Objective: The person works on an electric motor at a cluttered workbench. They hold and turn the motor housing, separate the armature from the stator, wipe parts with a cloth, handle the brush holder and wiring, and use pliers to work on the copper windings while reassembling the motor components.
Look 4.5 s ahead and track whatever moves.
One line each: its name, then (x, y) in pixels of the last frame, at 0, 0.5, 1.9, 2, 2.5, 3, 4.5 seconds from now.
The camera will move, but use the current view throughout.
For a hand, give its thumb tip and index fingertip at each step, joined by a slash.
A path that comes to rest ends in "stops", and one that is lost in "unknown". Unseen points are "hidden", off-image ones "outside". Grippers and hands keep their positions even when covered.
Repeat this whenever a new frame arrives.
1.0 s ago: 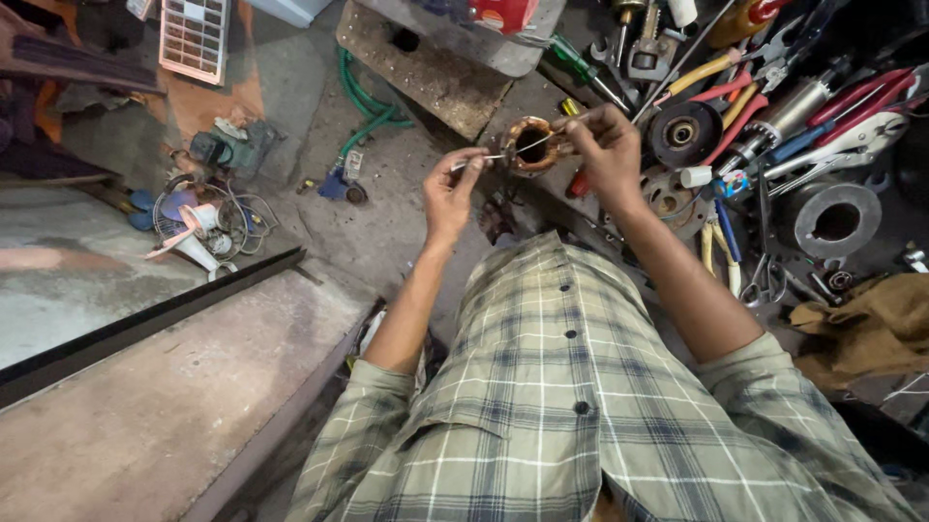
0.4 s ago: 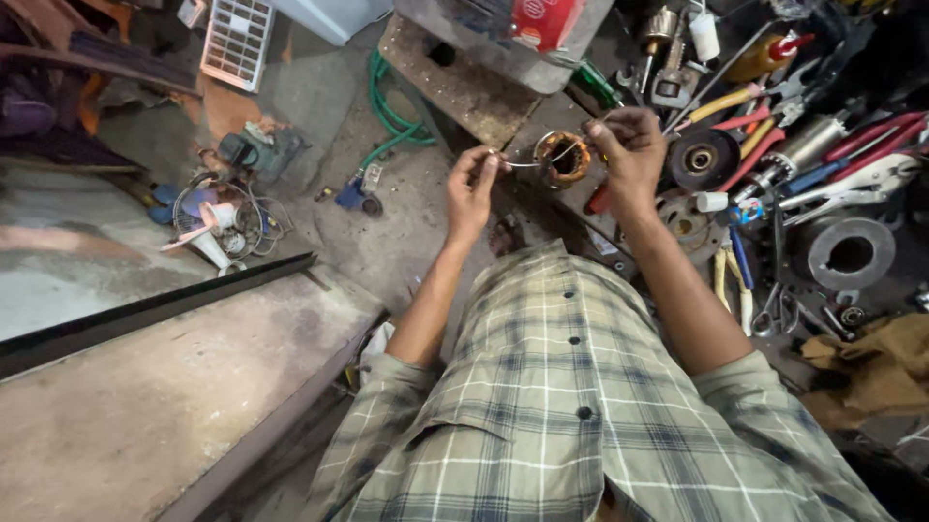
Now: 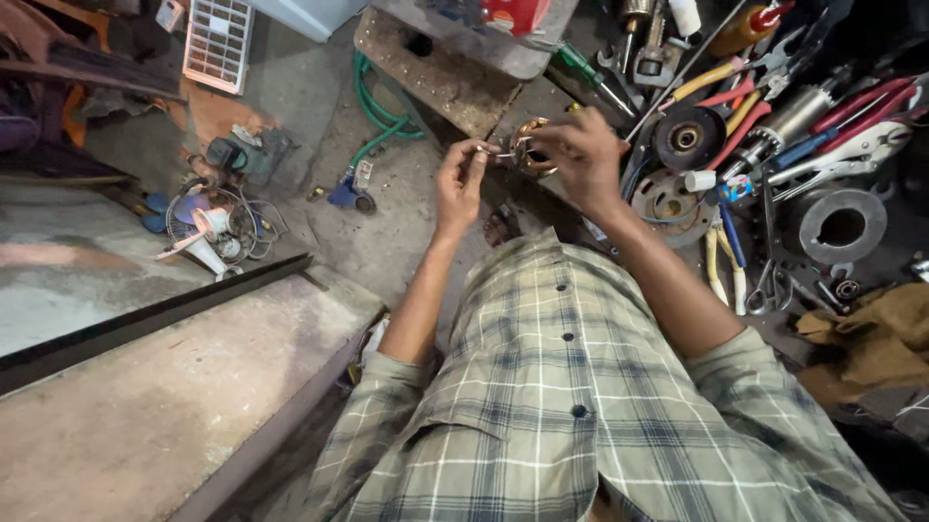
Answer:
motor stator with copper windings: (534, 146) (534, 146) (534, 146) (534, 146) (534, 146) (609, 135) (615, 130)
thin white insulation sleeve: (498, 154) (490, 152) hidden hidden (528, 153) (565, 150) (659, 148)
left hand: (485, 149)/(490, 143) (487, 153)/(491, 143) (496, 169)/(491, 168) (498, 171)/(496, 168) (493, 159)/(496, 164) (557, 162)/(575, 121) (569, 162)/(584, 144)
right hand: (537, 148)/(539, 135) (504, 164)/(503, 150) (510, 178)/(504, 162) (516, 178)/(510, 161) (573, 160)/(560, 140) (597, 152)/(591, 139) (626, 138)/(626, 143)

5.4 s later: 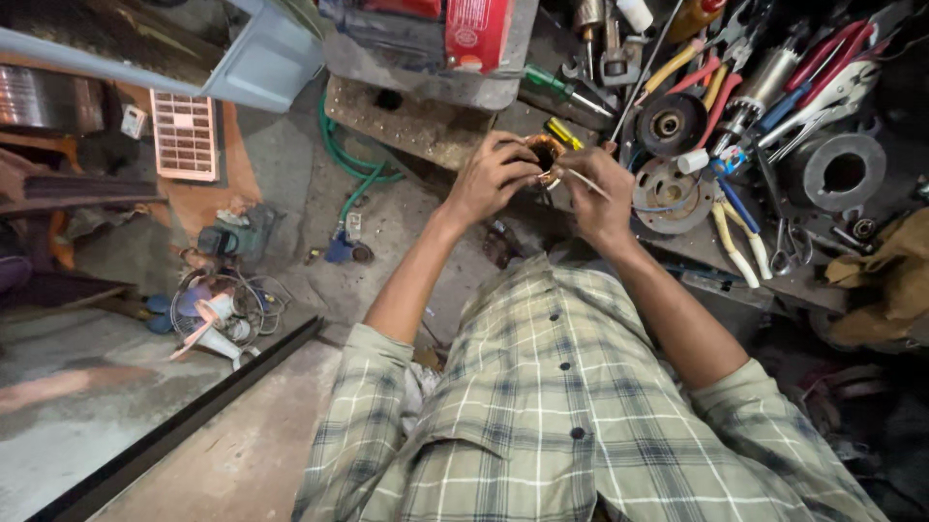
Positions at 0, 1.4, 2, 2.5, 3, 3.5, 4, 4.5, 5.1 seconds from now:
motor stator with copper windings: (540, 160) (548, 160) (547, 157) (551, 156) (551, 169) (549, 172) (535, 175) (556, 149) (755, 115)
thin white insulation sleeve: (585, 181) (566, 220) (570, 206) (560, 163) (561, 118) (550, 112) (540, 175) (556, 137) (773, 125)
dark metal scissors: (781, 225) (781, 225) (781, 225) (781, 225) (781, 225) (781, 225) (781, 225) (781, 225) (835, 206)
left hand: (534, 184)/(537, 170) (519, 190)/(538, 175) (536, 194)/(540, 170) (547, 192)/(550, 168) (559, 194)/(553, 179) (556, 193)/(551, 178) (535, 213)/(518, 140) (568, 186)/(549, 116) (748, 171)/(764, 60)
right hand: (561, 172)/(563, 163) (549, 191)/(550, 183) (546, 187)/(549, 181) (545, 174)/(546, 176) (554, 135)/(567, 143) (552, 131)/(562, 135) (711, 218)/(725, 201) (769, 270)/(790, 233) (779, 278)/(822, 212)

